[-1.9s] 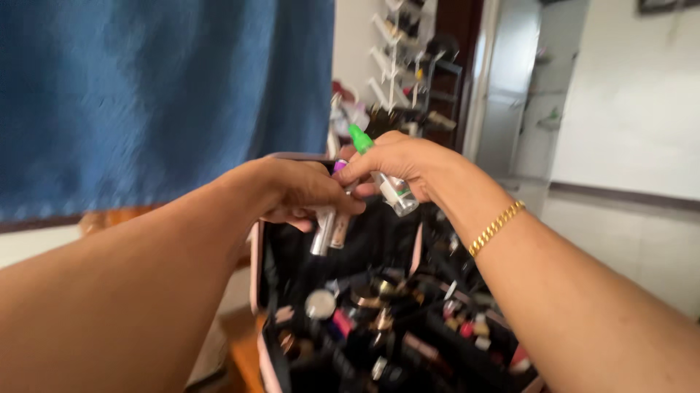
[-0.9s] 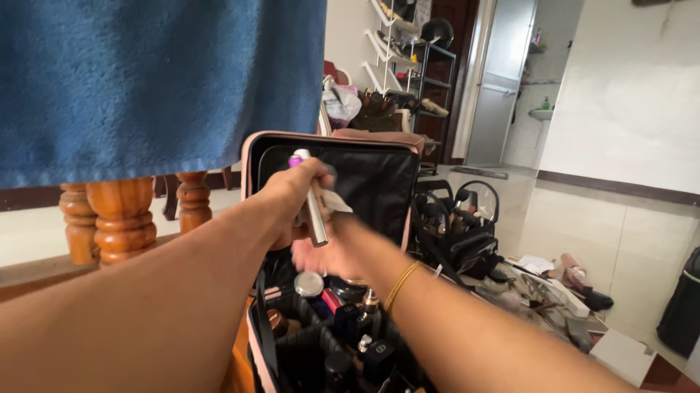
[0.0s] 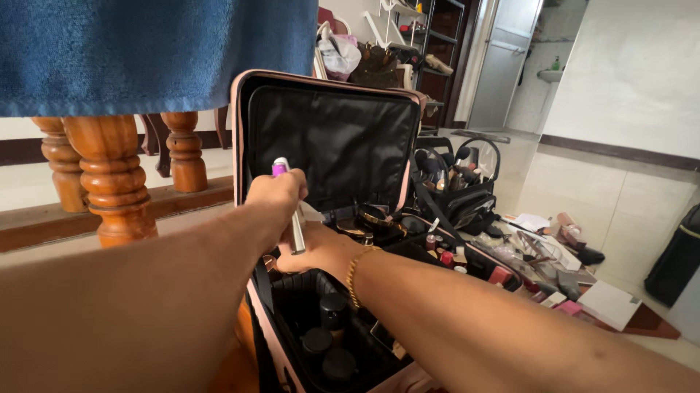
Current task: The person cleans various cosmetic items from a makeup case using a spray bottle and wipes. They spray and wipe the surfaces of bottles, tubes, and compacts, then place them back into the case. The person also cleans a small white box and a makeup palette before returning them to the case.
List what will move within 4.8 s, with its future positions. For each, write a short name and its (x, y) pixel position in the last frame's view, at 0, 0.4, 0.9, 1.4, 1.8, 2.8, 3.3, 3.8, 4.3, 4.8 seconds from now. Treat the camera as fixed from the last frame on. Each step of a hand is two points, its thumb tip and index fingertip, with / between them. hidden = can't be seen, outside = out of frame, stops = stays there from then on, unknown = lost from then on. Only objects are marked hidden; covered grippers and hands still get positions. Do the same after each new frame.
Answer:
clear spray bottle with green cap: hidden (277, 170) hidden hidden hidden hidden hidden (331, 212) (324, 219) (340, 213)
bunch of makeup tubes, purple-silver and white-capped: (291, 207) (284, 218) (276, 220) (279, 241) (280, 241) (284, 247) (283, 242) (306, 258) (275, 235) (309, 282)
stained white wipe: (310, 213) (304, 220) (300, 226) (295, 249) (295, 250) (300, 254) (312, 259) (325, 263) (316, 273) (306, 283)
left hand: (302, 184)/(301, 198) (296, 188)/(294, 205) (291, 198)/(289, 212) (297, 223)/(291, 233) (300, 221)/(296, 234) (303, 227)/(297, 239) (300, 222)/(297, 235) (333, 231)/(327, 245) (284, 199)/(271, 219) (332, 256)/(319, 272)
right hand: (283, 271)/(290, 262) (280, 283)/(283, 268) (297, 288)/(302, 276) (295, 316)/(303, 305) (295, 326)/(303, 310) (307, 329)/(317, 318) (306, 324)/(318, 310) (335, 195)/(338, 209) (321, 200)/(331, 204) (324, 195)/(339, 192)

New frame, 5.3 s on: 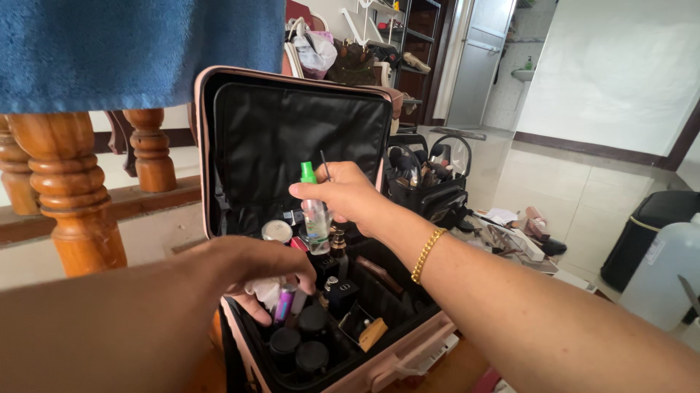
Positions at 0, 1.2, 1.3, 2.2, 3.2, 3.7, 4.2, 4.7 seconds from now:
clear spray bottle with green cap: (314, 210) (514, 144) (553, 160) (582, 191) outside outside outside outside
stained white wipe: (264, 290) hidden hidden hidden outside outside outside outside
thin black spoolie brush: (325, 168) (565, 93) (578, 128) (668, 388) stops
left hand: (314, 288)/(312, 292) (539, 150)/(504, 161) (570, 172)/(523, 181) (615, 200)/(554, 212) outside outside outside outside
right hand: (295, 190)/(309, 192) (559, 103)/(538, 111) (587, 143)/(565, 147) (636, 158)/(589, 183) outside outside outside outside

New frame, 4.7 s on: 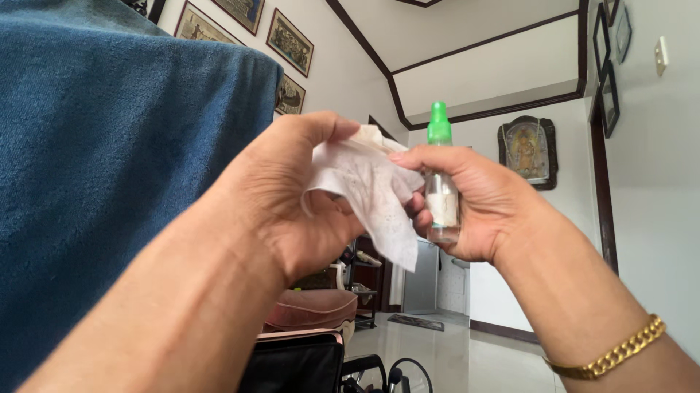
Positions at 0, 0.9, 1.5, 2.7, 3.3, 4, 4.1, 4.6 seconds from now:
clear spray bottle with green cap: (441, 177) (524, 204) (556, 334) outside outside outside outside outside
stained white wipe: (370, 191) (436, 259) outside outside stops
left hand: (347, 131)/(371, 145) (392, 193)/(435, 202) (534, 380)/(541, 392) outside outside outside outside outside
right hand: (397, 154)/(394, 163) (480, 199)/(471, 204) (512, 339)/(510, 351) outside outside outside outside outside

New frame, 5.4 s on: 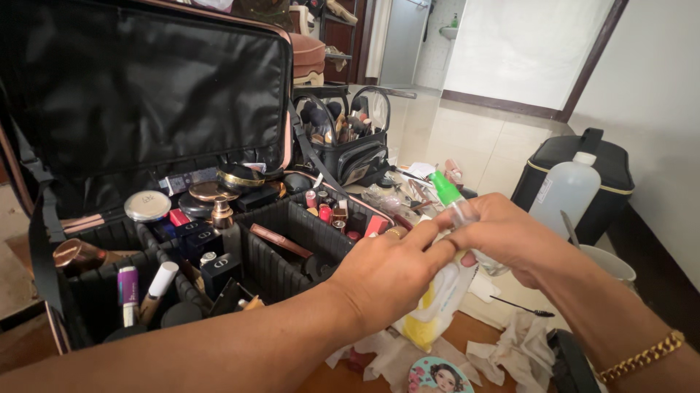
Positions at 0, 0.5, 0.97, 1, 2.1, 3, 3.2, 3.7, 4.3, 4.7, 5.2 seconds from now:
clear spray bottle with green cap: (465, 218) (476, 221) (478, 221) (478, 221) (473, 223) (481, 230) (490, 232) (550, 144) hidden hidden hidden
white and yellow wet wipes pack: (437, 297) (441, 285) (439, 285) (439, 285) (440, 284) (441, 289) (444, 299) (451, 286) hidden hidden hidden
clean white wipe: hidden hidden hidden hidden hidden hidden (454, 261) (495, 156) outside hidden hidden
left hand: (422, 277)/(450, 249) (426, 303)/(430, 266) (437, 282)/(423, 278) (432, 276)/(420, 275) (414, 297)/(414, 278) (422, 298)/(419, 278) (446, 291)/(428, 279) (486, 38)/(481, 91) unknown
right hand: (443, 241)/(436, 232) (446, 241)/(450, 236) (444, 239)/(452, 237) (444, 238)/(452, 238) (441, 243)/(447, 240) (447, 246)/(454, 243) (460, 247)/(466, 244) (511, 149)/(488, 161) unknown

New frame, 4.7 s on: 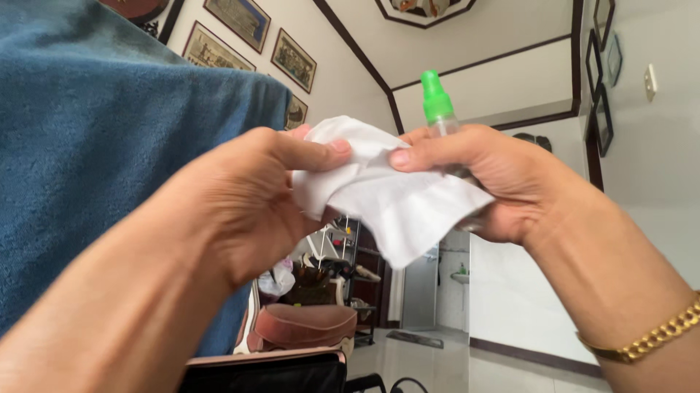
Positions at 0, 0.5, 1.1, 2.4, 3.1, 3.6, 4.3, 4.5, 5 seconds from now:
clear spray bottle with green cap: (451, 147) (459, 176) (465, 169) (464, 188) (463, 198) (466, 223) (421, 254) (400, 255) (411, 252)
clean white wipe: (388, 191) (383, 245) (368, 246) (336, 211) (335, 263) (267, 311) (408, 328) (399, 340) (402, 327)
left hand: (342, 145)/(344, 140) (358, 180)/(358, 145) (364, 134)/(358, 169) (334, 188)/(331, 199) (360, 211)/(362, 240) (309, 140)/(269, 195) (362, 233)/(361, 224) (352, 195)/(343, 199) (346, 172)/(366, 215)
right hand: (398, 157)/(387, 157) (424, 170)/(398, 185) (421, 164)/(404, 169) (429, 166)/(421, 174) (431, 173)/(430, 172) (438, 210)/(426, 208) (399, 277)/(380, 268) (364, 270)/(351, 264) (376, 270)/(371, 266)

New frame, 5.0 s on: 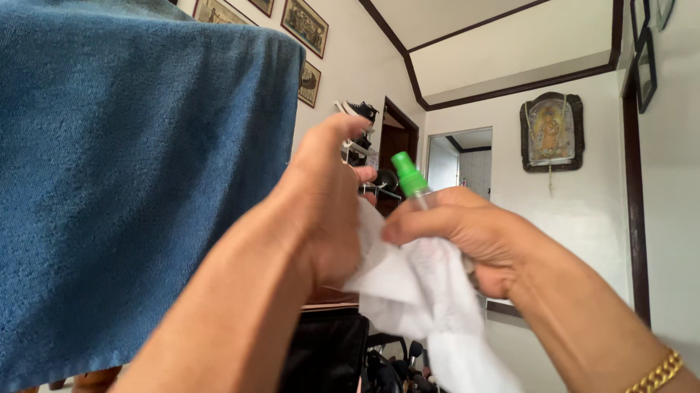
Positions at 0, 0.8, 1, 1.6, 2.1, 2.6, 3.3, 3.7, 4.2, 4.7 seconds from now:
clear spray bottle with green cap: (430, 213) (451, 239) (429, 254) outside outside outside outside outside outside outside
clean white wipe: (421, 286) (401, 312) (395, 326) outside outside outside outside outside hidden hidden
left hand: (363, 133)/(383, 179) (365, 235)/(370, 253) (377, 263)/(393, 283) outside outside outside outside outside outside outside
right hand: (395, 232)/(390, 228) (409, 246)/(408, 242) (394, 264)/(392, 256) outside outside outside outside outside outside outside

